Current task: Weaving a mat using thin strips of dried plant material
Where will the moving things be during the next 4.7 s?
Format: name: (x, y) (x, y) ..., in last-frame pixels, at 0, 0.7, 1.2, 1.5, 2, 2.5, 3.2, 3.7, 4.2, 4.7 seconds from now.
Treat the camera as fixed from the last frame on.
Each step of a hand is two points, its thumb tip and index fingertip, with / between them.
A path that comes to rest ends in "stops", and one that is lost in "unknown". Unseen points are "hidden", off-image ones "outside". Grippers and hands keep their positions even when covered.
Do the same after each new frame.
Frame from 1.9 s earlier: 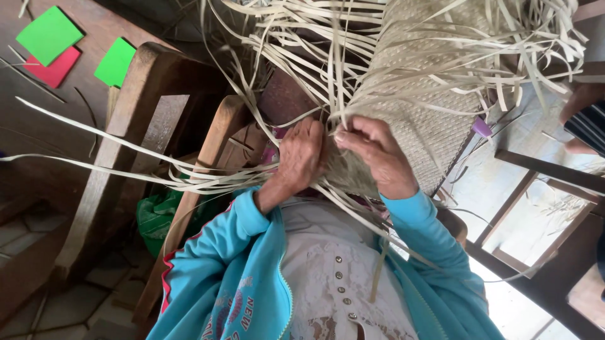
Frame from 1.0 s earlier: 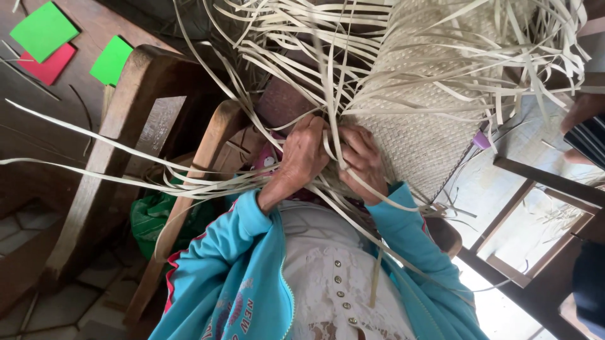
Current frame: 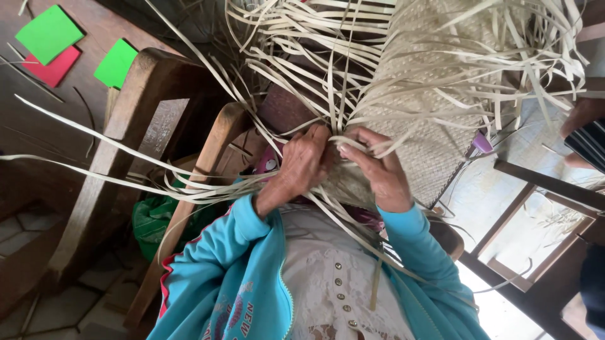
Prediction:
partly woven straw mat with loose strips: (414, 102) (417, 100) (419, 96) (422, 96) (417, 107) (417, 105) (412, 105) (411, 111) (420, 116) (422, 113)
left hand: (330, 152)/(324, 145) (331, 140)/(326, 143) (333, 148)/(329, 142) (331, 153)/(331, 145) (335, 149)/(333, 145) (333, 141)/(327, 144) (336, 141)/(328, 137) (339, 137)/(331, 135) (334, 133)/(331, 128) (330, 124)/(326, 122)
right hand: (336, 150)/(334, 146) (340, 150)/(346, 148) (338, 148)/(346, 135) (354, 156)/(352, 149) (350, 153)/(354, 146) (336, 140)/(339, 131) (382, 195)/(395, 198) (343, 157)/(347, 160) (349, 163)/(350, 167) (352, 176)/(353, 160)

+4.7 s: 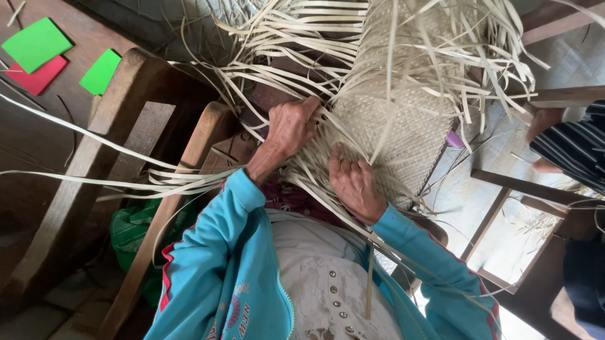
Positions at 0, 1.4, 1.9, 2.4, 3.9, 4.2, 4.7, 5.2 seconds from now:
partly woven straw mat with loose strips: (399, 99) (390, 84) (393, 71) (389, 75) (386, 83) (387, 83) (396, 85) (393, 86)
left hand: (315, 117)/(311, 115) (320, 138)/(321, 128) (322, 138)/(326, 113) (317, 137)/(325, 110) (299, 121)/(292, 122) (299, 122)/(292, 120) (303, 126)/(295, 129) (299, 126)/(297, 127)
right hand: (338, 162)/(339, 146) (324, 129)/(318, 113) (325, 119)/(334, 117) (476, 145)/(478, 139) (315, 109)/(326, 104) (307, 115)/(327, 106) (323, 111)/(330, 106) (315, 116)/(314, 112)

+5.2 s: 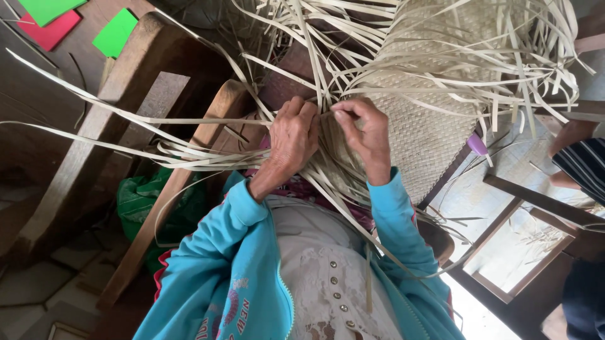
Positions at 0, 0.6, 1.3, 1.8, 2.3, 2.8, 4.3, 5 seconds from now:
partly woven straw mat with loose strips: (421, 89) (415, 88) (411, 86) (410, 85) (409, 83) (411, 84) (416, 82) (416, 82)
left hand: (314, 120)/(312, 121) (312, 122)/(318, 119) (318, 123)/(316, 121) (323, 122)/(320, 124) (325, 134)/(322, 126) (323, 135)/(322, 127) (333, 124)/(331, 119) (333, 122)/(331, 118)
right hand: (332, 112)/(332, 108) (325, 135)/(326, 138) (357, 156)/(351, 155) (328, 137)/(326, 139) (328, 119)/(328, 125) (334, 121)/(336, 119) (355, 108)/(346, 101) (353, 140)/(344, 134)

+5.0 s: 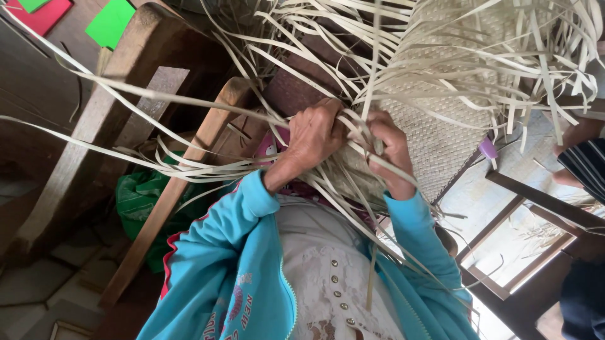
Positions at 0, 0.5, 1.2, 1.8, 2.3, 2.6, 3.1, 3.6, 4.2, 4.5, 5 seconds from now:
partly woven straw mat with loose strips: (431, 90) (433, 90) (434, 94) (436, 93) (438, 90) (439, 90) (439, 86) (442, 88) (443, 85) (437, 80) (438, 79)
left hand: (340, 126)/(338, 121) (340, 135)/(339, 125) (340, 144)/(340, 127) (337, 130)/(336, 123) (345, 125)/(340, 122) (337, 124)/(334, 122) (350, 117)/(340, 110) (347, 112)/(341, 100) (346, 116)/(328, 101) (329, 115)/(310, 121) (317, 112)/(306, 119)
right hand: (363, 153)/(352, 142) (348, 130)/(350, 126) (382, 122)/(374, 124) (362, 126)/(357, 121) (398, 184)/(376, 196) (604, 184)/(573, 178) (353, 117)/(351, 107) (357, 136)/(366, 135) (373, 160)/(370, 116) (338, 152)/(345, 108) (326, 153)/(334, 112)

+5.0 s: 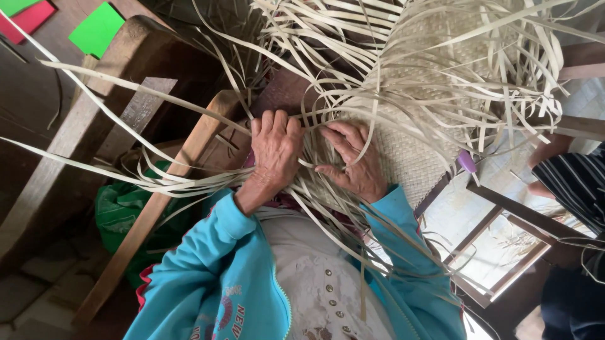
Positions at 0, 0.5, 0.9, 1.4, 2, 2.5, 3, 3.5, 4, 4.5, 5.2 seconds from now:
partly woven straw mat with loose strips: (418, 102) (421, 110) (423, 111) (425, 116) (424, 107) (416, 101) (410, 100) (411, 103) (412, 104) (411, 106) (416, 110)
left hand: (304, 129)/(293, 136) (283, 139)/(276, 144) (234, 169)/(229, 174) (183, 216)/(174, 217) (317, 135)/(304, 137) (304, 134)/(300, 137) (301, 135)/(308, 131) (316, 134)/(314, 134) (319, 139)/(317, 136) (319, 143)/(316, 139) (322, 141)/(330, 135)
right hand: (311, 169)/(319, 129) (306, 172)/(312, 131) (305, 175)/(310, 134) (308, 173)/(314, 135) (325, 169)/(329, 150) (325, 135)/(317, 121) (316, 144)/(313, 146) (324, 150)/(324, 147) (323, 145)/(322, 147) (338, 124)/(327, 125) (335, 154)/(334, 155)

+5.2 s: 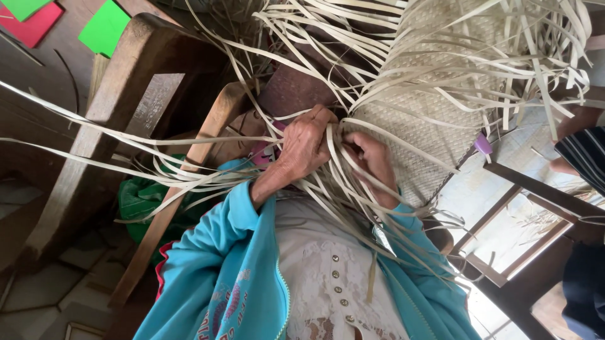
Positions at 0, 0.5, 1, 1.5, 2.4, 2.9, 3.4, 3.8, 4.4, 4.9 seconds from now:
left hand: (328, 132)/(336, 126) (333, 138)/(333, 129) (327, 135)/(337, 123) (330, 149)/(338, 127) (333, 124)/(342, 117) (337, 133)/(341, 116) (342, 122)/(336, 117) (342, 123)/(341, 113) (343, 124)/(339, 114) (345, 118)/(338, 107)
right hand: (341, 145)/(340, 146) (357, 126)/(350, 125) (345, 147)/(344, 133) (355, 127)/(347, 130) (349, 134)/(349, 123) (365, 148)/(343, 140) (398, 133)/(412, 131) (351, 120)/(351, 106) (352, 126)/(350, 116) (421, 199)/(418, 194)

